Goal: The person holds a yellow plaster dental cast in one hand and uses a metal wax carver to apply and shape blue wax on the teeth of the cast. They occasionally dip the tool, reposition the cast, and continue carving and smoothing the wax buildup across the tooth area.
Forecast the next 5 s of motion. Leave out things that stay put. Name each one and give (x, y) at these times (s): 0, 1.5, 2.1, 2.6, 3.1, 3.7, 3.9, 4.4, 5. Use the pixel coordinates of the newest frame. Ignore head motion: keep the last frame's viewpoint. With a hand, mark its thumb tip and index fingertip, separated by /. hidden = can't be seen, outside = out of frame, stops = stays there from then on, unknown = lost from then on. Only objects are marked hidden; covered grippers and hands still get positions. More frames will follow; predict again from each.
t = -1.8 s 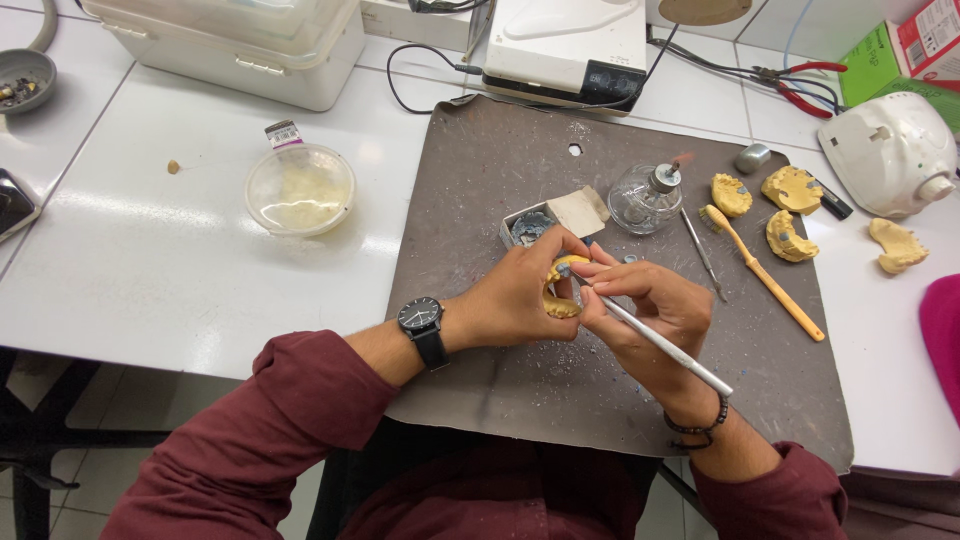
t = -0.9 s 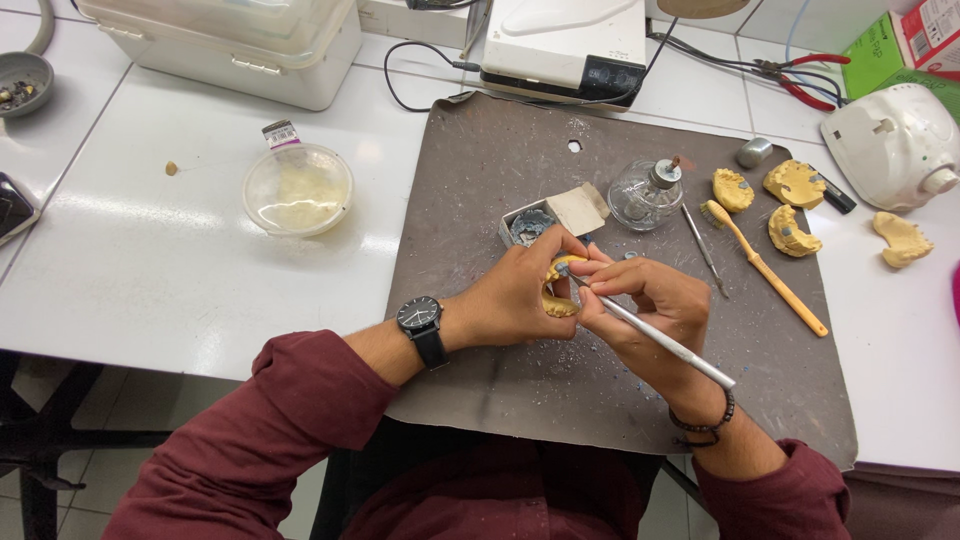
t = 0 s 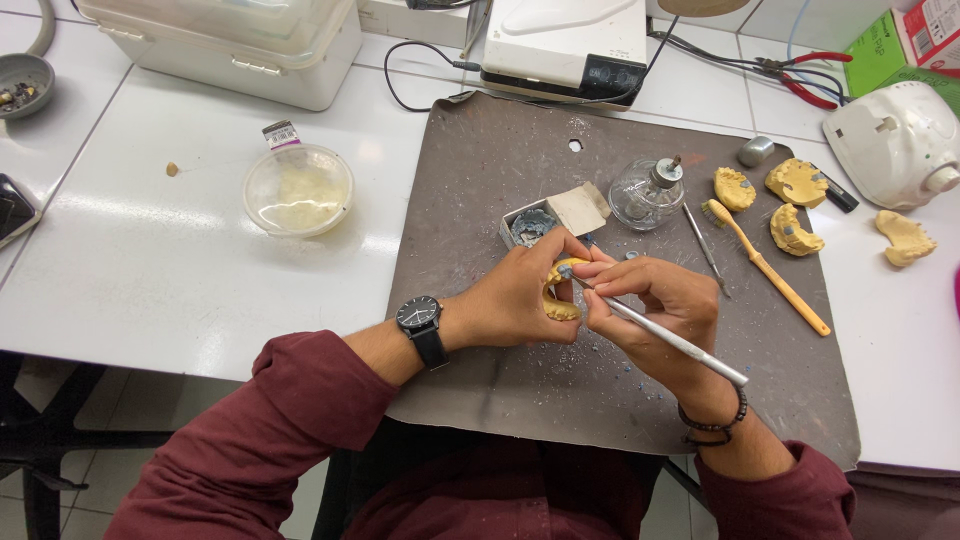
silver thick-handled scalpel: (663, 333) (768, 278) (663, 230) stops
thin double-ended metal wax carver: (705, 249) (705, 249) (708, 254) (820, 287) (684, 291) (681, 319) (681, 319) (681, 313) (689, 306)
left hand: (589, 322)/(589, 261) (585, 325)/(590, 261) (586, 320)/(587, 254) (581, 328)/(591, 262) (579, 330)/(577, 264) (580, 333)/(579, 265) (581, 334)/(578, 265) (577, 332)/(574, 266) (573, 335)/(573, 272)
right hand: (587, 294)/(598, 294) (694, 247)/(680, 267) (726, 275)/(728, 256) (749, 254)/(751, 261) (592, 262)/(599, 250) (590, 274)/(610, 277) stops

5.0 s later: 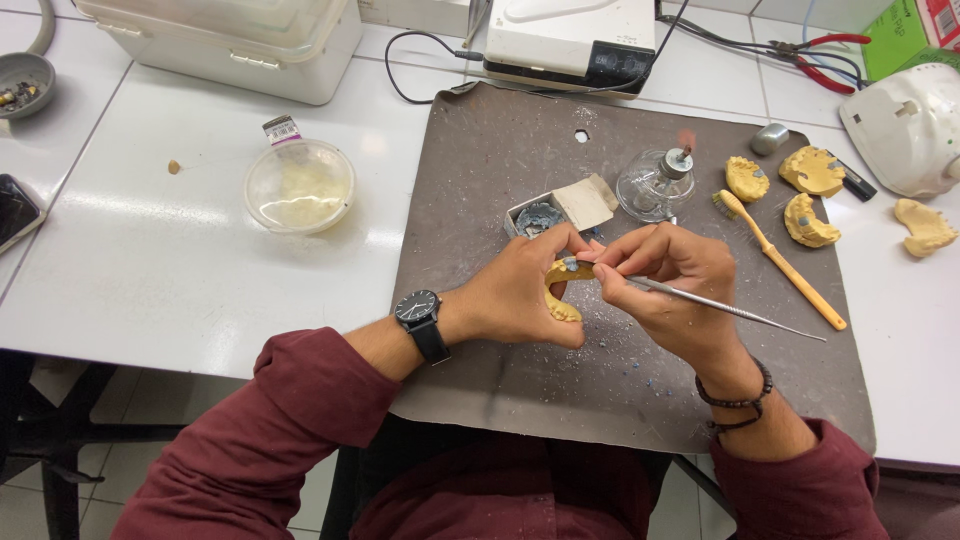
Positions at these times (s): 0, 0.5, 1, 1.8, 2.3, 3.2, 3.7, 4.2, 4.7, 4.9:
yellow plaster dental cast with blue wax: (561, 288) (561, 290) (561, 293) (560, 295) (562, 291) (561, 284) (558, 275) (551, 255) stops
thin double-ended metal wax carver: (699, 300) (703, 296) (709, 288) (710, 291) (712, 300) (773, 296) (706, 269) stops
yellow toothbrush: (782, 261) (782, 261) (782, 261) (782, 261) (782, 261) (782, 261) (771, 244) (710, 240) (646, 271) (664, 266)
left hand: (580, 330)/(580, 266) (580, 333)/(582, 269) (578, 338)/(582, 273) (578, 340)/(582, 275) (579, 337)/(582, 270) (578, 322)/(592, 250) (572, 309)/(582, 243) (567, 287)/(571, 217) (562, 294)/(571, 227) (564, 296)/(570, 227)
right hand: (602, 271)/(624, 273) (603, 274)/(625, 273) (603, 277)/(625, 274) (602, 282)/(626, 280) (603, 282)/(623, 281) (665, 246)/(687, 250) (748, 241)/(765, 240) (688, 239)/(684, 228) (631, 277)/(626, 260) (650, 272)/(647, 261)

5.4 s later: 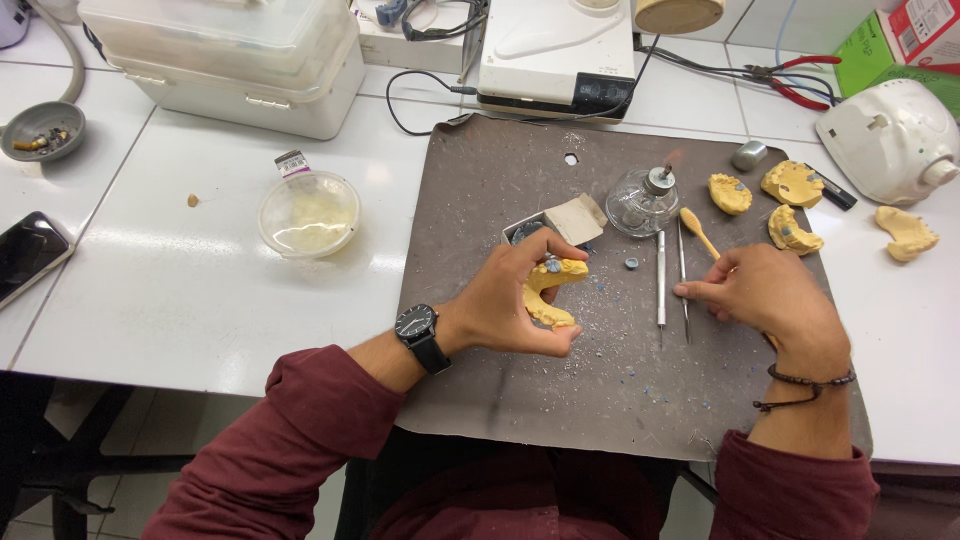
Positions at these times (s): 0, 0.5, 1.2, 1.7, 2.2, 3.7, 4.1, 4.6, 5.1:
yellow plaster dental cast with blue wax: (547, 289) (542, 264) (558, 259) (553, 275) (558, 285) (555, 290) stops
thin double-ended metal wax carver: (682, 279) (737, 218) (792, 262) (669, 305) (651, 316) (658, 326) stops
yellow toothbrush: (722, 262) (737, 280) stops
left hand: (574, 337)/(580, 265) (583, 302)/(578, 234) (585, 304)/(572, 213) (589, 307)/(572, 241) (595, 319)/(584, 254) (593, 324)/(588, 265) stops
right hand: (683, 296)/(719, 299) (725, 241)/(726, 245) (738, 242)/(680, 229) (595, 302)/(597, 286) (588, 304)/(596, 291) (582, 306)/(595, 305) (579, 310)/(596, 308) (582, 306)/(597, 304) (579, 313)/(593, 307)

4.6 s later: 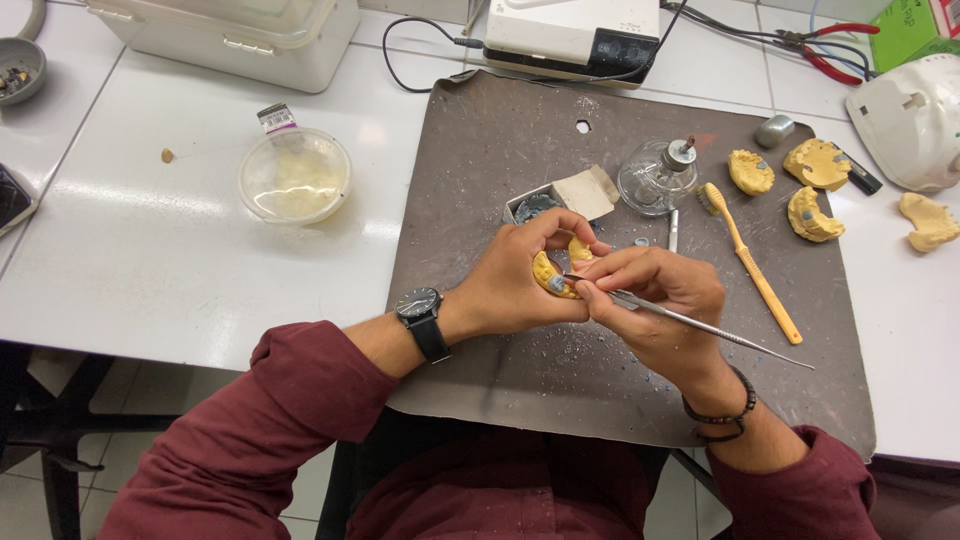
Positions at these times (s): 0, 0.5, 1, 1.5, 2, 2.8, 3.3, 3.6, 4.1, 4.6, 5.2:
yellow plaster dental cast with blue wax: (558, 270) (559, 272) (560, 273) (560, 271) (560, 271) (547, 294) (567, 290) (561, 276) stops
thin double-ended metal wax carver: (686, 320) (686, 320) (691, 320) (683, 330) (683, 327) (692, 348) (708, 344) (690, 342) stops
left hand: (594, 305)/(592, 243) (591, 308)/(593, 245) (596, 303)/(592, 242) (597, 304)/(607, 235) (595, 305)/(601, 239) (596, 298)/(598, 260) (600, 329)/(603, 259) (603, 304)/(587, 239) (599, 310)/(583, 250) (600, 307)/(576, 257) (600, 299)/(582, 229)
right hand: (586, 286)/(601, 285) (582, 294)/(597, 288) (588, 296)/(603, 294) (580, 301)/(592, 300) (582, 300)/(594, 300) (585, 315)/(602, 308) (605, 308)/(621, 304) (591, 300)/(602, 298) stops

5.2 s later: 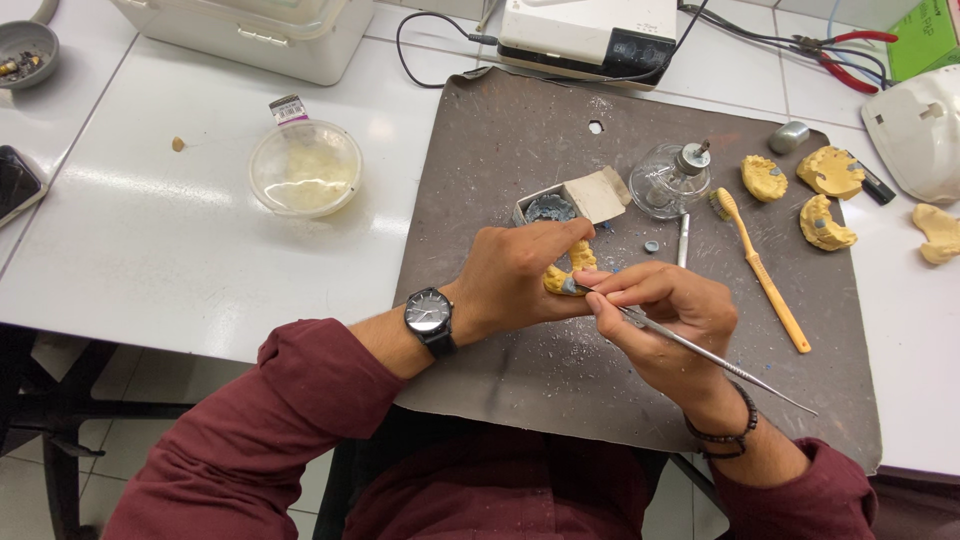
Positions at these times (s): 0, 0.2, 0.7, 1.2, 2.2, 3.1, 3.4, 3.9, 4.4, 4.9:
thin double-ended metal wax carver: (694, 348) (690, 350) (691, 351) (689, 351) (705, 357) (682, 369) (684, 369) (682, 371) (686, 364) (688, 360)

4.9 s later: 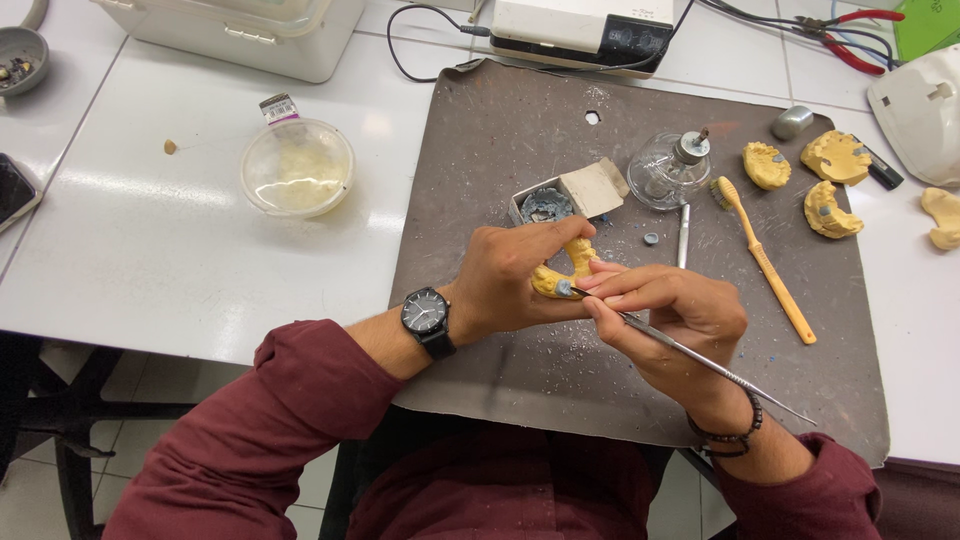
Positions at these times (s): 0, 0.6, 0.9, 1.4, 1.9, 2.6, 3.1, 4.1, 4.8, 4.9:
yellow plaster dental cast with blue wax: (564, 273) (565, 274) (571, 273) (572, 268) (575, 282) (573, 283) (571, 285) (578, 268) (577, 251) (571, 244)
thin double-ended metal wax carver: (690, 354) (697, 351) (750, 327) (783, 314) (722, 346) (708, 342) (707, 339) (727, 305) (816, 328) (853, 273)
left hand: (603, 306)/(589, 230) (604, 309)/(591, 232) (614, 304)/(573, 271) (619, 302)/(575, 281) (608, 318)/(599, 269) (607, 320)/(590, 278) (605, 321)/(588, 278) (621, 298)/(594, 270) (617, 286)/(596, 211) (613, 276)/(584, 209)
right hand: (592, 302)/(607, 303) (591, 310)/(606, 311) (662, 268)/(679, 261) (731, 250)/(667, 250) (620, 306)/(628, 291) (612, 299)/(631, 304) (611, 303)/(629, 308) (641, 266)/(647, 252) (723, 256)/(735, 263) (761, 255)/(769, 242)

